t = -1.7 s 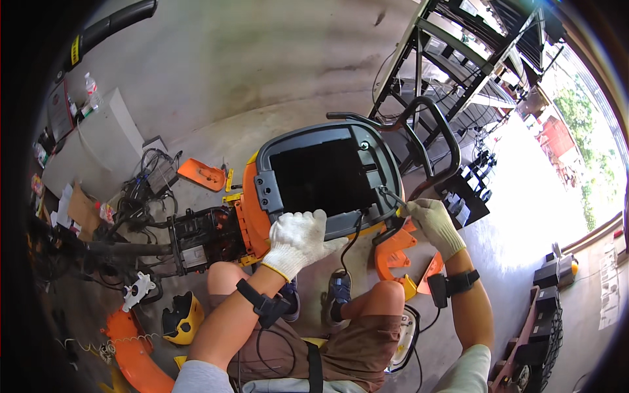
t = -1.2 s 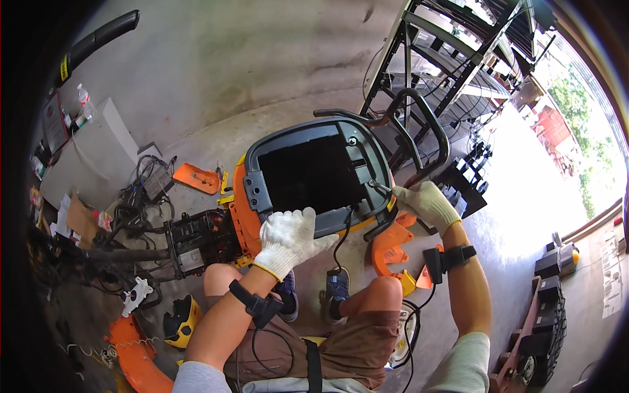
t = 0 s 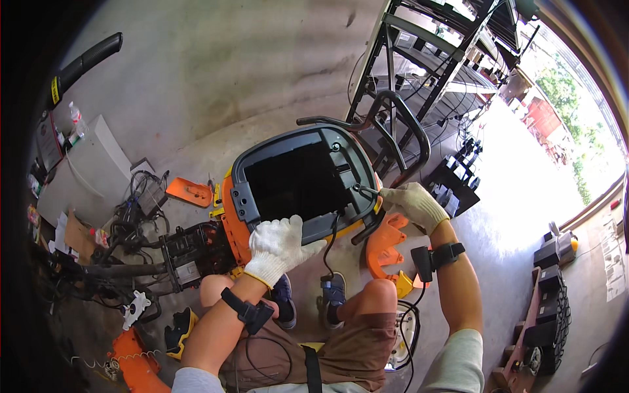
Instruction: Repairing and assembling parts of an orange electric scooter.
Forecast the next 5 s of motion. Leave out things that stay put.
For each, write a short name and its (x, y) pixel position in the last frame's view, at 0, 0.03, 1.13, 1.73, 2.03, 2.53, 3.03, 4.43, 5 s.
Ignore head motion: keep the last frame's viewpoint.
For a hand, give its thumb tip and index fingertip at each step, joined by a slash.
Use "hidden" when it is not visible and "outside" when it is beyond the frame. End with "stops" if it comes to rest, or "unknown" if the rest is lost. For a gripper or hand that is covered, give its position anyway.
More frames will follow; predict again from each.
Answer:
metal L-shaped socket wrench: (369, 190) (368, 190) (355, 197) (379, 192) (367, 185) (366, 190) (361, 196) hidden hidden
left hand: (321, 247)/(290, 233) (321, 247)/(290, 233) (321, 245)/(290, 231) (321, 244)/(291, 230) (321, 245)/(291, 230) (321, 246)/(291, 232) (326, 244)/(295, 230) (299, 229)/(281, 211) (298, 222)/(283, 200)
right hand: (385, 200)/(383, 201) (386, 201)/(383, 199) (358, 204)/(344, 222) (389, 196)/(383, 206) (379, 188)/(385, 206) (383, 198)/(382, 200) (366, 209)/(355, 217) (354, 193)/(358, 203) (288, 201)/(291, 193)

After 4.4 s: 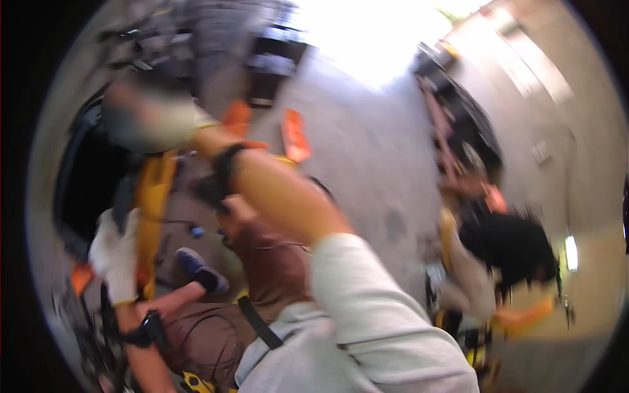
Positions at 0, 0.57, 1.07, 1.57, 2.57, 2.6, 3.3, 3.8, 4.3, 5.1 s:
metal L-shaped socket wrench: hidden hidden (136, 154) (153, 121) (155, 132) (152, 134) (165, 112) (157, 119) (157, 116) (136, 145)
left hand: (128, 214)/(110, 214) (127, 209)/(109, 202) (146, 211)/(125, 213) (147, 209)/(126, 214) (149, 208)/(129, 214) stops
right hand: (147, 136)/(162, 139) (116, 197)/(115, 187) (142, 168)/(144, 180) (166, 110)/(184, 120) (164, 132)/(185, 147) (161, 139)/(180, 159) (176, 122)/(183, 133) (167, 108)/(190, 111) (166, 104)/(187, 104) (136, 163)/(133, 179)

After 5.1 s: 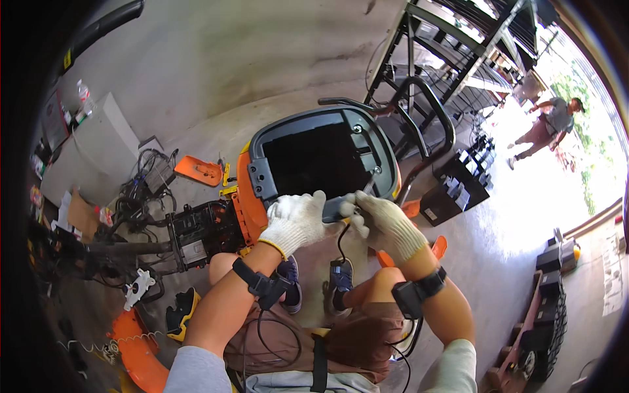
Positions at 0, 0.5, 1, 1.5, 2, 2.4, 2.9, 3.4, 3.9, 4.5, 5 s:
metal L-shaped socket wrench: (371, 181) (392, 181) (386, 174) (389, 176) (368, 177) (373, 197) (396, 237) (386, 231) (384, 235) (388, 177) (387, 174)
left hand: (340, 228)/(314, 209) (342, 226)/(314, 209) (342, 228)/(314, 210) (342, 229)/(314, 211) (335, 229)/(316, 211) (349, 224)/(322, 209) (291, 154)/(277, 139) (294, 163)/(282, 154) (293, 167)/(285, 163) (284, 170)/(277, 163) (282, 169)/(277, 162)
right hand: (359, 191)/(348, 198) (386, 200)/(376, 199) (397, 179)/(399, 201) (403, 177)/(412, 198) (350, 181)/(341, 189) (383, 202)/(377, 201) (383, 247)/(379, 244) (375, 237)/(372, 235) (357, 244)/(357, 233) (400, 184)/(400, 205) (400, 176)/(409, 198)

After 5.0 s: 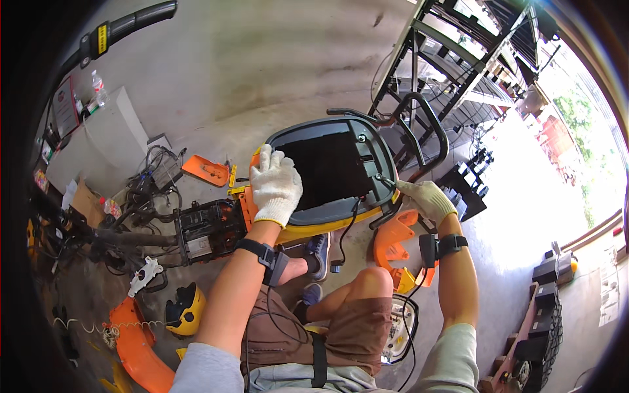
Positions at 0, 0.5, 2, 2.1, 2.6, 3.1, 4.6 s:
metal L-shaped socket wrench: (387, 181) (375, 178) hidden hidden hidden (396, 211) (364, 179)
left hand: (291, 171)/(286, 165) (278, 164)/(276, 157) (159, 384)/(159, 380) outside (125, 353)/(123, 348) (316, 210)/(323, 198) (313, 204)/(306, 201)
right hand: (399, 183)/(407, 204) (389, 187)/(389, 201) (355, 197)/(360, 183) (357, 197)/(362, 185) (388, 203)/(383, 200) (402, 232)/(402, 216) (349, 196)/(363, 180)

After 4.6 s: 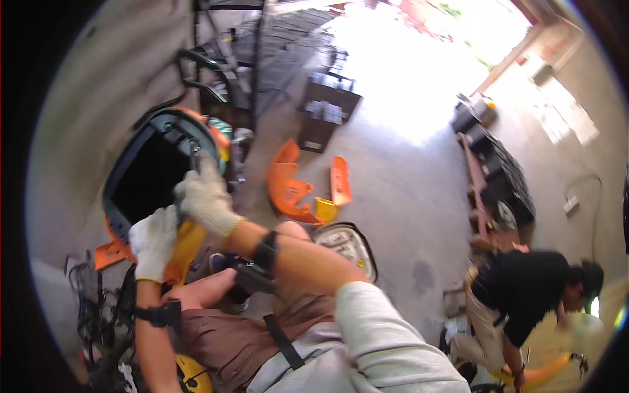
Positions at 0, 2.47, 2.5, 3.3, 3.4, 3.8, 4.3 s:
metal L-shaped socket wrench: (196, 159) hidden hidden hidden hidden hidden (216, 147)
left hand: (172, 217)/(167, 219) (197, 190)/(194, 201) (197, 190)/(194, 201) (196, 183)/(190, 198) (195, 184)/(192, 200) (194, 210)/(192, 220) (184, 208)/(179, 223)
right hand: (192, 185)/(197, 160) (214, 156)/(204, 162) (211, 159)/(201, 165) (168, 130)/(162, 128) (169, 126)/(161, 125) (217, 140)/(211, 141) (223, 147)/(252, 159)

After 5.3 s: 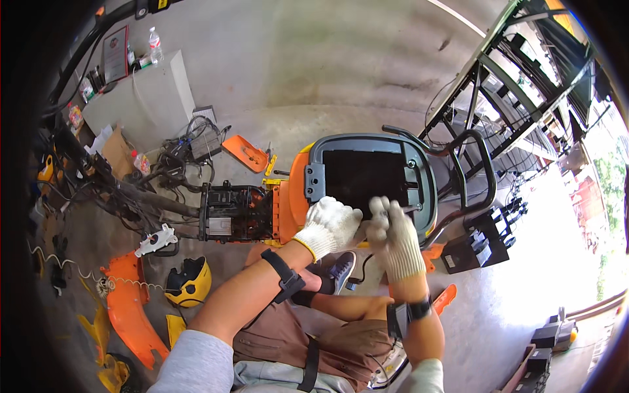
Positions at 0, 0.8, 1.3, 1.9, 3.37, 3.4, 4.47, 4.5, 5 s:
metal L-shaped socket wrench: (411, 208) (426, 216) (426, 216) hidden hidden hidden hidden hidden hidden
left hand: (363, 228)/(348, 227) (366, 225)/(347, 225) (365, 225)/(347, 227) (362, 224)/(346, 225) (376, 213)/(367, 215) (377, 212)/(368, 214) (381, 225)/(369, 207) (380, 225)/(369, 205) (377, 224)/(374, 198)
right hand: (393, 201)/(385, 204) (442, 228)/(439, 251) (436, 226)/(436, 253) (386, 178)/(376, 174) (394, 178)/(378, 186) (395, 178)/(378, 186) (391, 182)/(391, 192) stops

